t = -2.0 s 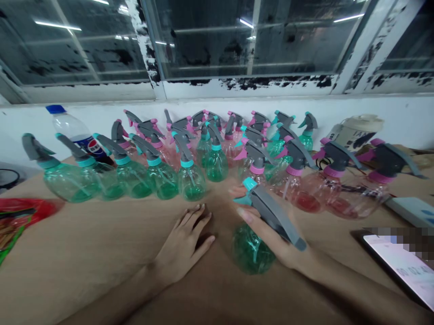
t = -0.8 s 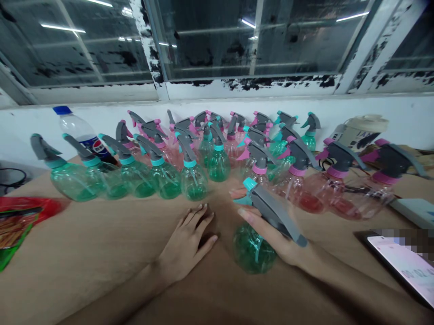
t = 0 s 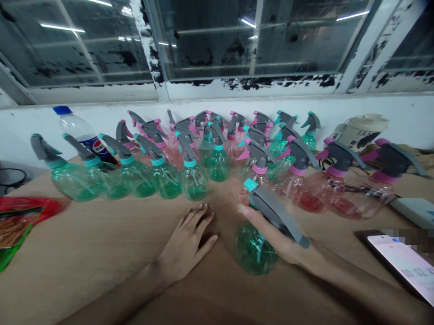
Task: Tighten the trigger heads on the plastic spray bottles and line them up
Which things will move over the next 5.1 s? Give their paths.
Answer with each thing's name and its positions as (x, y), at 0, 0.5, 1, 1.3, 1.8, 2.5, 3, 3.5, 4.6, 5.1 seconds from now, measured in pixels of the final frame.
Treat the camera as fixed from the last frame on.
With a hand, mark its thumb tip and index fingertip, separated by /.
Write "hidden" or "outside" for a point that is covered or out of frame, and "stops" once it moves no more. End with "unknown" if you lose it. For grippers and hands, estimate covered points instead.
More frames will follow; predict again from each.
green spray bottle: (262, 231) (260, 229) (260, 230) (262, 233) (260, 233) (254, 234) (224, 210) (220, 185) (222, 173) (222, 173)
pink spray bottle: (258, 173) (258, 173) (258, 173) (258, 173) (258, 173) (258, 173) (258, 173) (258, 173) (265, 217) (253, 251)
left hand: (215, 237)/(215, 215) (215, 237)/(214, 215) (215, 236)/(214, 215) (215, 237)/(215, 215) (216, 238)/(217, 217) (225, 258)/(228, 233) (227, 241)/(214, 207) (223, 208)/(210, 183) (240, 254)/(225, 214) (260, 309)/(245, 233)
right hand: (244, 210)/(243, 215) (243, 213)/(237, 202) (245, 212)/(241, 212) (247, 211)/(249, 222) (240, 221)/(240, 207) (236, 220)/(236, 204) (206, 202)/(222, 165) (270, 188)/(271, 183) (253, 236)/(269, 213) (243, 261)/(245, 214)

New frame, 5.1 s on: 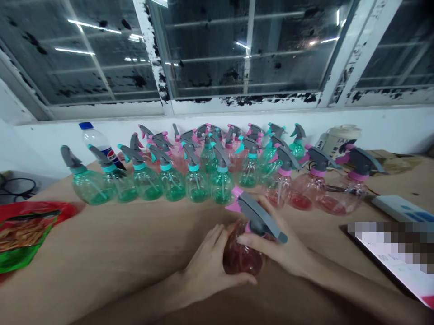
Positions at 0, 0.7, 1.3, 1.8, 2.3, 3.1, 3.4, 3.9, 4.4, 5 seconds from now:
pink spray bottle: (248, 237) (248, 212) (249, 203) (251, 203) stops
left hand: (256, 287)/(243, 226) (212, 228)/(215, 217) (212, 228)/(214, 210) (213, 226)/(215, 210) (213, 227)/(215, 211) (213, 227)/(215, 214) stops
right hand: (239, 238)/(241, 204) (244, 202)/(241, 199) (243, 191)/(239, 187) (241, 189)/(242, 191) (241, 193)/(236, 185) (242, 189)/(245, 196) (241, 190)/(236, 183) (242, 188)/(241, 189) (243, 188)/(243, 192) (241, 190)/(240, 187)

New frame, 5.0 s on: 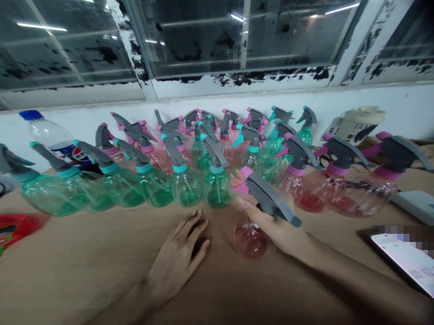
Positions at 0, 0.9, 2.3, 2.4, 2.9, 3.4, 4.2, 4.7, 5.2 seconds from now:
pink spray bottle: (257, 218) (259, 216) (256, 224) (255, 225) (256, 194) (251, 181) (254, 178) stops
pink spray bottle: (292, 178) (292, 178) (292, 178) (292, 178) (292, 178) (292, 178) (290, 180) (310, 251) (308, 281)
right hand: (242, 202)/(240, 198) (241, 200)/(243, 201) (239, 224)/(249, 188) (248, 230)/(257, 202) (256, 193)/(265, 185) (247, 182)/(260, 173) (285, 180)/(299, 176) (303, 258)/(307, 231) (273, 244)/(272, 208)

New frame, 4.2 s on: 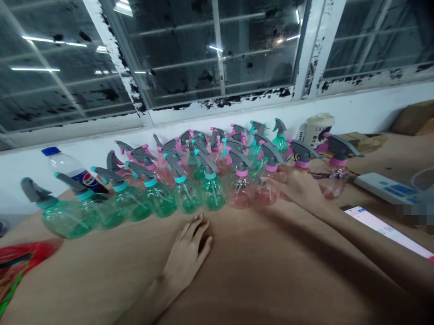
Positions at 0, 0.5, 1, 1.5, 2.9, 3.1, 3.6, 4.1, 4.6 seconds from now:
pink spray bottle: (269, 177) (281, 222) (270, 232) hidden (232, 212) stops
right hand: (266, 178)/(278, 174) (280, 229)/(284, 212) (254, 220)/(253, 196) unknown

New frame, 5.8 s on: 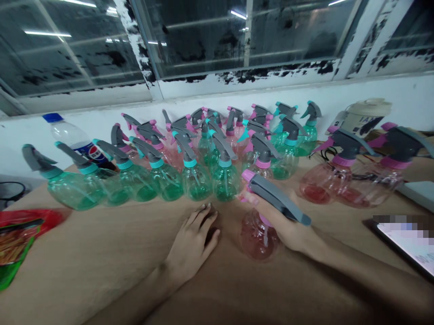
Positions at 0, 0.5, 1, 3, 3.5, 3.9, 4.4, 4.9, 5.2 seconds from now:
pink spray bottle: (264, 219) (264, 218) (264, 218) (295, 177) (294, 172) (294, 170) (298, 171) stops
pink spray bottle: (332, 172) (332, 172) (332, 172) (332, 172) (332, 172) (332, 172) (332, 172) (330, 169) (344, 183)
right hand: (248, 199)/(251, 208) (248, 199)/(244, 203) (250, 199)/(242, 195) (294, 154)/(288, 150) (285, 157)/(290, 154) (286, 160)/(290, 150) (348, 178)/(350, 173) (328, 165)/(337, 165) (344, 179)/(353, 184)

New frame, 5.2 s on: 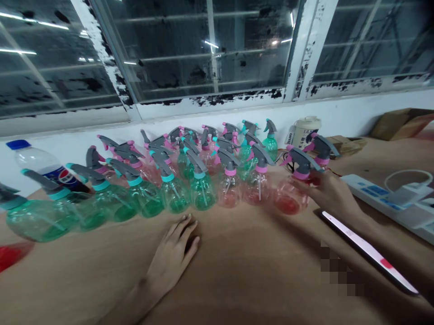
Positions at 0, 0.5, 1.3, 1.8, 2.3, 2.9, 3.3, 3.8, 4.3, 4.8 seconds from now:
pink spray bottle: (294, 184) (263, 247) (224, 225) (220, 217) (219, 215) (220, 212) (223, 218) stops
right hand: (293, 181)/(301, 184) (259, 251)/(270, 237) (219, 208)/(215, 206) (211, 205)/(216, 210) (213, 205)/(212, 204) (214, 204)/(214, 202) (219, 207)/(222, 215) (219, 208)/(221, 214) (218, 207)/(221, 211) (217, 209)/(218, 211)

